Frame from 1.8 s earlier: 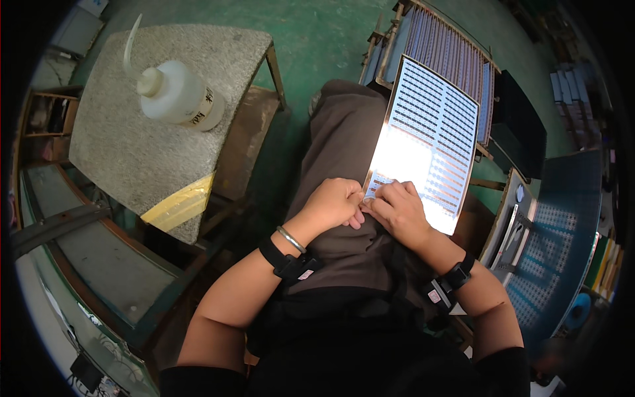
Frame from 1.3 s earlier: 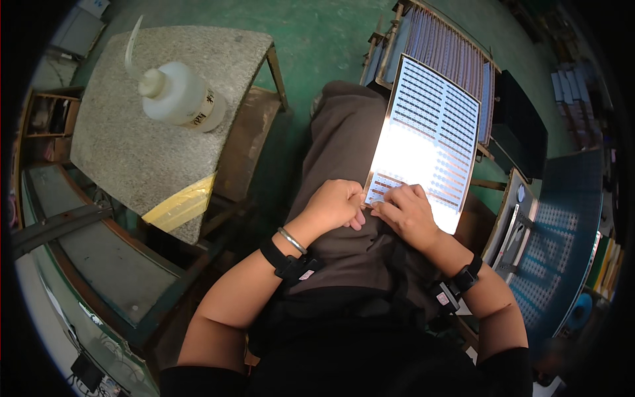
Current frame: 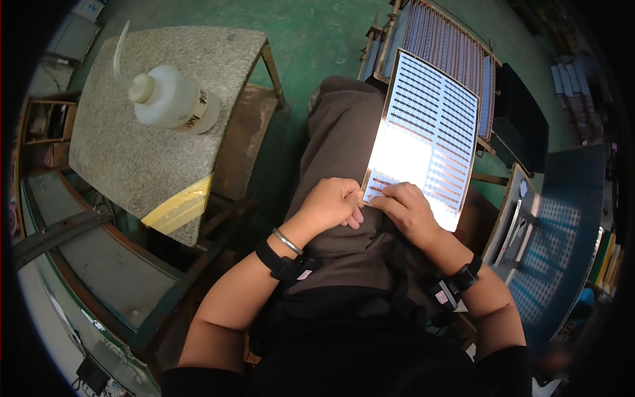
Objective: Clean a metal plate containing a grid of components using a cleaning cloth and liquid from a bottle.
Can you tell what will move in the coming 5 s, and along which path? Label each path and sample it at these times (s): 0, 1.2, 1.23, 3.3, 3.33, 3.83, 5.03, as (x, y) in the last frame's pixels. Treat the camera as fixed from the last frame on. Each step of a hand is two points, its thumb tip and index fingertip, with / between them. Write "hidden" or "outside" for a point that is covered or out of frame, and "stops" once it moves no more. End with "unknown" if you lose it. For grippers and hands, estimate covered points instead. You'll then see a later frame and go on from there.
copper-edged plate with blue component grid: (423, 138) (424, 138) (424, 138) (422, 149) (423, 149) (418, 146) (447, 155)
small white cleaning cloth: hidden (369, 200) (370, 197) (457, 207) (456, 207) (457, 192) hidden
left hand: (359, 194)/(360, 207) (361, 193)/(361, 205) (361, 193)/(361, 206) (351, 194)/(346, 206) (352, 194)/(346, 206) (348, 193)/(343, 204) (391, 225)/(387, 235)
right hand: (385, 210)/(376, 200) (383, 216)/(374, 202) (382, 215)/(372, 201) (461, 209)/(457, 209) (461, 208)/(458, 208) (466, 186)/(462, 186) (482, 188)/(470, 189)

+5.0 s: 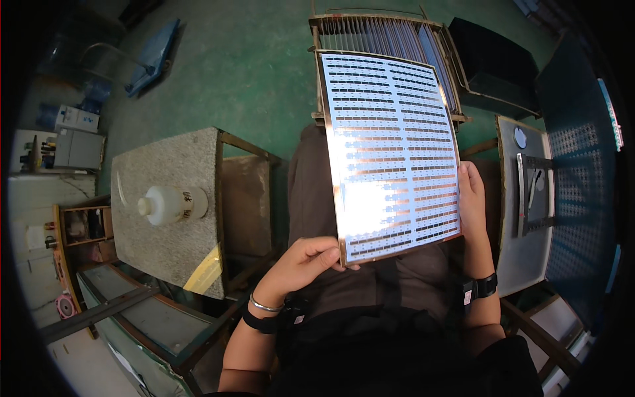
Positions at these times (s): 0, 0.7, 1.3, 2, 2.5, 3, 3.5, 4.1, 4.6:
copper-edged plate with blue component grid: (395, 157) (365, 174) (362, 174) (357, 170) (357, 168) (366, 173) (371, 177) (367, 178) (365, 182)
left hand: (340, 248)/(352, 255) (284, 187)/(307, 197) (281, 204)/(300, 213) (267, 206)/(289, 211) (267, 207)/(287, 211) (278, 211)/(298, 215) (285, 213)/(305, 218) (273, 192)/(297, 202) (272, 184)/(298, 183)
right hand: (462, 166)/(451, 173) (439, 177)/(429, 187) (453, 169)/(444, 179) (449, 172)/(441, 160) (443, 176)/(436, 171) (452, 171)/(443, 170) (453, 172)/(444, 171) (451, 164)/(439, 159) (444, 161)/(432, 158)

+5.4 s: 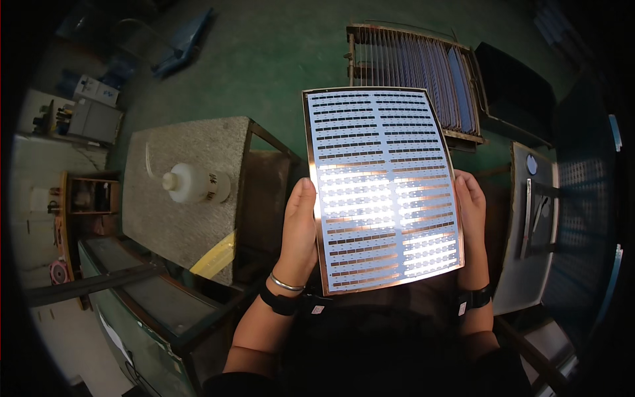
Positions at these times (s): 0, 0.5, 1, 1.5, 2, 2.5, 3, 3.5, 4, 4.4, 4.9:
copper-edged plate with blue component grid: (388, 189) (387, 181) (383, 176) (384, 176) (384, 176) (382, 178) (383, 174) (378, 164) (382, 163) (383, 167) (390, 167)
left hand: (306, 180)/(329, 179) (306, 181)/(326, 190) (303, 184)/(324, 191) (304, 183)/(324, 189) (305, 183)/(323, 191) (297, 186)/(316, 192) (293, 188)/(313, 192) (288, 199)/(308, 201) (289, 210)/(307, 211) (292, 214)/(309, 214) (304, 211)/(314, 213)
right hand: (459, 179)/(449, 173) (464, 178)/(453, 170) (466, 175)/(453, 168) (466, 175)/(453, 169) (466, 176)/(453, 169) (462, 178)/(450, 171) (460, 180)/(450, 172) (464, 188)/(458, 181) (467, 198)/(465, 192) (469, 200)/(466, 195) (471, 199)/(472, 193)

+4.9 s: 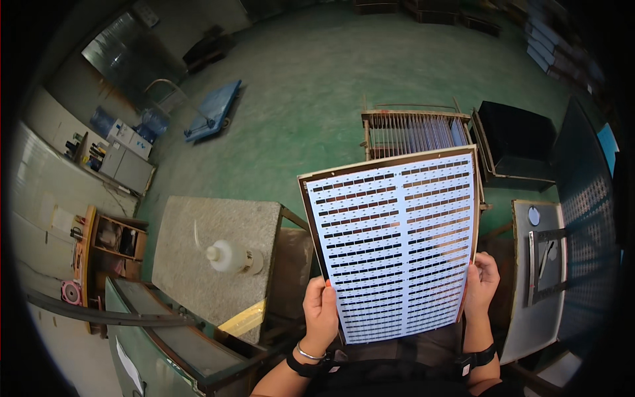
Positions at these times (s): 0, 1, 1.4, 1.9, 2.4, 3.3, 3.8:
copper-edged plate with blue component grid: (397, 248) (410, 259) (410, 259) (407, 254) (401, 241) (412, 240) (383, 236)
small white cleaning cloth: hidden hidden hidden (478, 257) hidden hidden (454, 304)
left hand: (327, 285)/(335, 287) (348, 274)/(346, 257) (340, 271)/(343, 258) (334, 274)/(336, 260) (332, 275)/(331, 267) (343, 283)/(346, 284) (326, 262)/(323, 261)
right hand: (468, 265)/(470, 259) (468, 244)/(473, 229) (468, 243)/(472, 230) (457, 249)/(463, 232) (460, 250)/(464, 238) (470, 252)/(476, 241) (447, 285)/(434, 281)

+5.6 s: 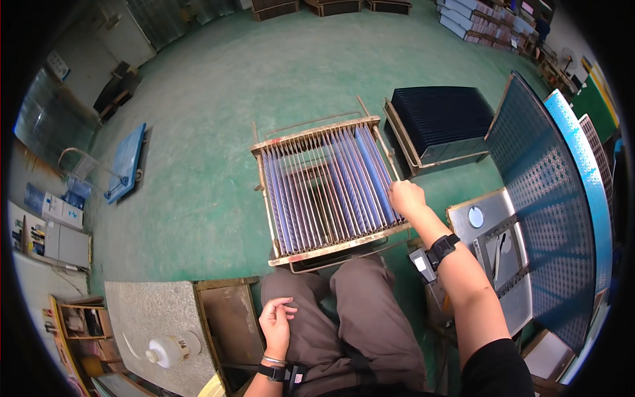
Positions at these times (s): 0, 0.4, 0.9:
copper-edged plate with blue component grid: (377, 174) (390, 158) (355, 228)
left hand: (281, 303)/(288, 301) (284, 304)/(292, 301) (288, 307)/(295, 283)
right hand: (392, 190)/(396, 192) (409, 165)/(411, 166) (455, 236)/(452, 246)

